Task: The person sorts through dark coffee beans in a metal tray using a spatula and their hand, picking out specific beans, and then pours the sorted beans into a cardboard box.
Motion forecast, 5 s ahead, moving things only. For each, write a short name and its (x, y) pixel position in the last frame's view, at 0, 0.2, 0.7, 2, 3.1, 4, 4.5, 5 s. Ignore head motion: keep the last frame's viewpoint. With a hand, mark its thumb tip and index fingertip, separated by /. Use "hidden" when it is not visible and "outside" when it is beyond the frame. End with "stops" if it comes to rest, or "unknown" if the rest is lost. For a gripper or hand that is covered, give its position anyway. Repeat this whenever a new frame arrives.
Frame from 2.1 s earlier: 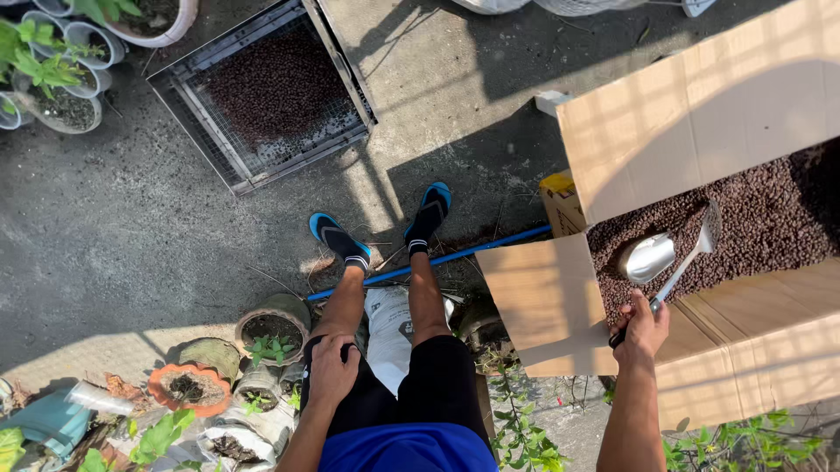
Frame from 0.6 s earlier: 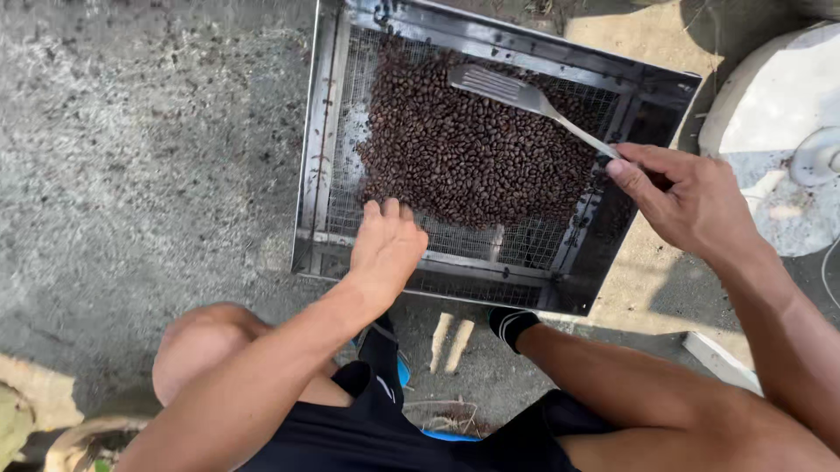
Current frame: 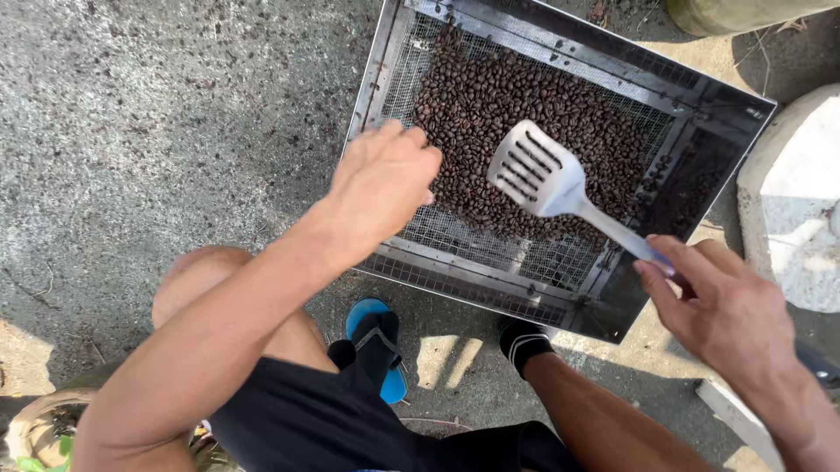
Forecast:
slotted metal spatula: (604, 223) (579, 222) (608, 232) (600, 218) (641, 243) (665, 280) (662, 281) (657, 282)
left hand: (424, 198)/(422, 177) (372, 159)/(393, 140) (416, 213)/(414, 200) (441, 119)/(456, 115) (487, 180)/(493, 174) (461, 150)/(456, 152) (463, 190)/(473, 174) (465, 179)/(475, 165)
right hand: (645, 274)/(658, 243) (604, 258)/(614, 233) (664, 272)/(670, 247) (646, 255)/(655, 235) (695, 276)/(698, 253) (719, 321)/(722, 320) (709, 315)/(727, 298) (704, 321)/(718, 308)

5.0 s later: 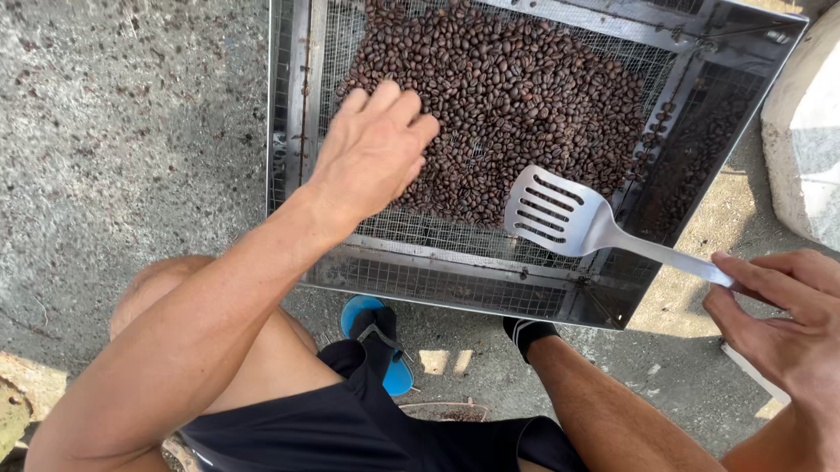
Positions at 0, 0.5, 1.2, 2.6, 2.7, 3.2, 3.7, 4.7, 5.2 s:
slotted metal spatula: (643, 248) (590, 234) (563, 223) (630, 217) (668, 224) (616, 229) (666, 236) (649, 228) (580, 225)
left hand: (413, 156)/(421, 139) (419, 168)/(420, 166) (405, 178)/(409, 171) (405, 114)/(409, 107) (436, 161)/(439, 147) (378, 112)/(387, 105) (309, 78)/outside (293, 83)/outside (292, 82)/outside
right hand: (698, 288)/(712, 272) (660, 265)/(665, 234) (623, 260)/(625, 236) (689, 261)/(692, 248) (728, 275)/(735, 260) (680, 270)/(688, 248) (725, 270)/(744, 248) (707, 262)/(725, 239) (646, 249)/(653, 233)

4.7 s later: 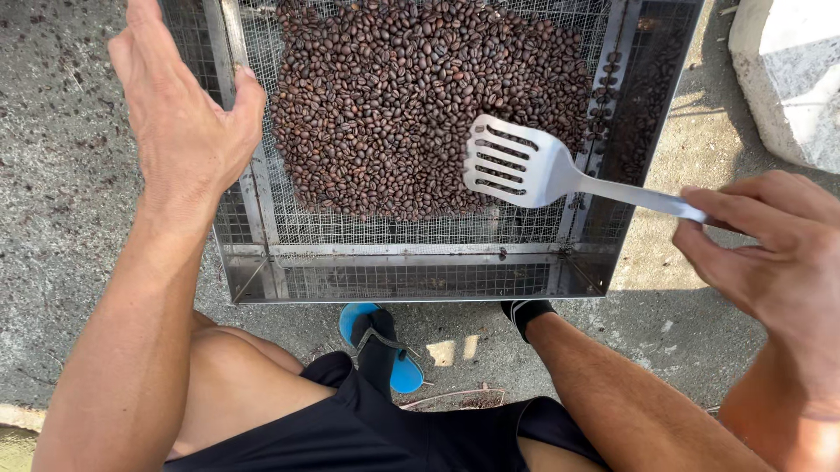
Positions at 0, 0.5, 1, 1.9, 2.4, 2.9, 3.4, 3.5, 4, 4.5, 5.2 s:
slotted metal spatula: (612, 191) (540, 199) (587, 195) (594, 202) (556, 196) (575, 193) (593, 197) (622, 194) (677, 192) (649, 199) (671, 192)
left hand: (230, 98)/outside (228, 97)/outside (233, 95)/outside (237, 100)/(156, 7) (238, 98)/(158, 11) (237, 96)/(164, 10) (242, 94)/(168, 11) (242, 95)/(176, 12) (234, 105)/(157, 9) (322, 121)/(306, 78) (444, 183)/(444, 175)
right hand: (674, 219)/(687, 193) (609, 214)/(613, 197) (656, 216)/(667, 199) (662, 223)/(671, 207) (626, 226)/(629, 204) (641, 215)/(650, 199) (667, 226)/(676, 212) (687, 223)/(688, 216) (748, 228)/(759, 224) (716, 226)/(717, 218) (744, 235)/(768, 208)

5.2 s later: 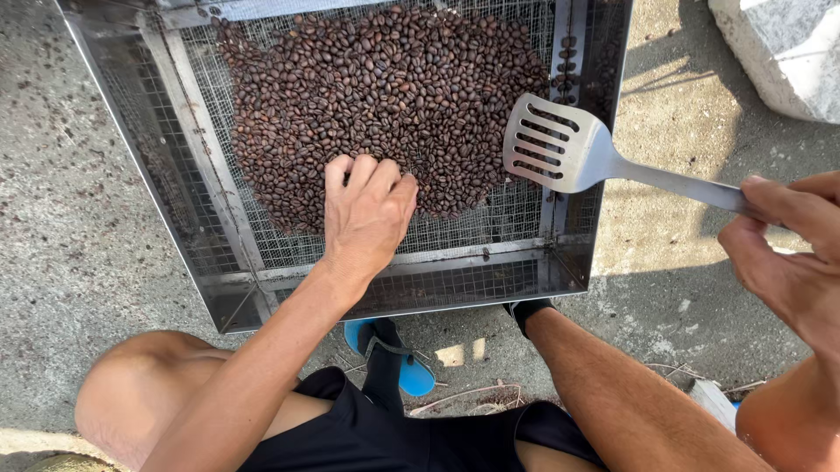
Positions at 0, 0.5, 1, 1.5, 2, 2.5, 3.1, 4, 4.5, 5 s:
slotted metal spatula: (651, 177) (576, 167) (610, 88) (619, 138) (659, 170) (641, 192) (658, 202) (579, 214) (583, 173) (644, 119)
left hand: (412, 193)/(411, 185) (150, 159)/(156, 159) (76, 163)/(88, 199) (412, 179)/(409, 173) (447, 150)/(448, 146) (315, 170)/(311, 177) (44, 209)/(67, 222) (31, 204)/(48, 210) (27, 203)/(44, 205) unknown
right hand: (735, 217)/(756, 186) (664, 198)/(673, 174) (724, 143)/(723, 118) (710, 181)/(721, 161) (765, 240)/(773, 216) (732, 238)/(738, 208) (756, 263)/(770, 222) (666, 243)/(670, 212) (668, 222)/(676, 186) (752, 187)/(755, 158)

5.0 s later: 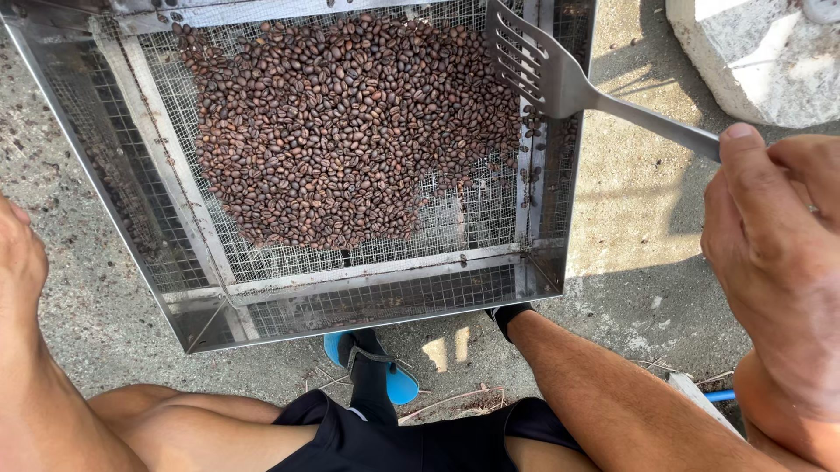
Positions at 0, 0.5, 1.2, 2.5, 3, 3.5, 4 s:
slotted metal spatula: (630, 113) (566, 173) (524, 179) (595, 92) (563, 147) (572, 70) (606, 65)
right hand: (733, 172)/(735, 145) (675, 205)/(671, 178) (620, 201)/(617, 188) (695, 119)/(692, 104) (661, 176)/(656, 158) (656, 119)/(665, 83) (683, 128)/(700, 98)

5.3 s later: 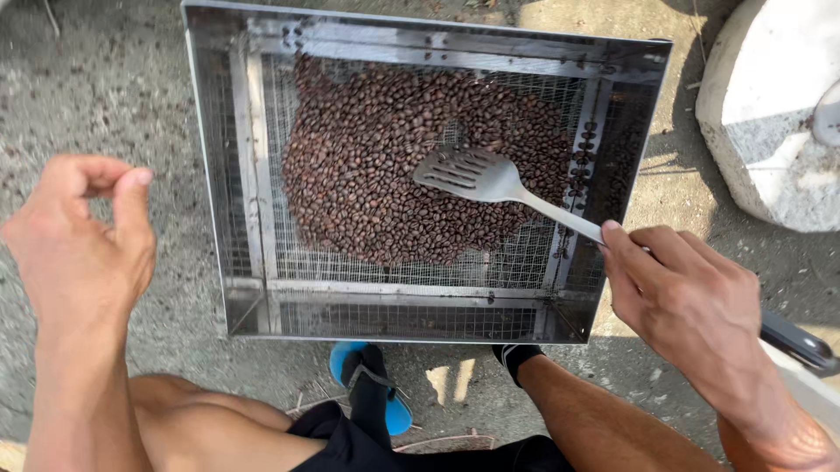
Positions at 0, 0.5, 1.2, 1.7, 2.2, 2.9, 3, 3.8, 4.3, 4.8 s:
slotted metal spatula: (549, 210) (562, 163) (585, 177) (597, 217) (575, 206) (595, 216) (595, 216) (585, 245) (553, 207) (546, 196)
small handful of coffee beans: hidden hidden hidden hidden hidden hidden hidden (134, 132) (145, 144) (127, 158)
left hand: (129, 186)/(119, 189) (146, 190)/(135, 173) (189, 172)/(178, 150) (438, 121)/(440, 107) (432, 122)/(431, 113) (444, 132)/(445, 122) (457, 130)/(460, 123) (141, 138)/(131, 131) (137, 152)/(132, 131) (127, 163)/(113, 143)
right hand: (612, 257)/(612, 233) (611, 213)/(618, 191) (637, 225)/(647, 210) (653, 259)/(666, 245) (622, 248)/(632, 228) (650, 262)/(662, 245) (650, 261)/(662, 245) (649, 280)/(658, 261) (610, 248)/(614, 223) (603, 239)/(610, 213)

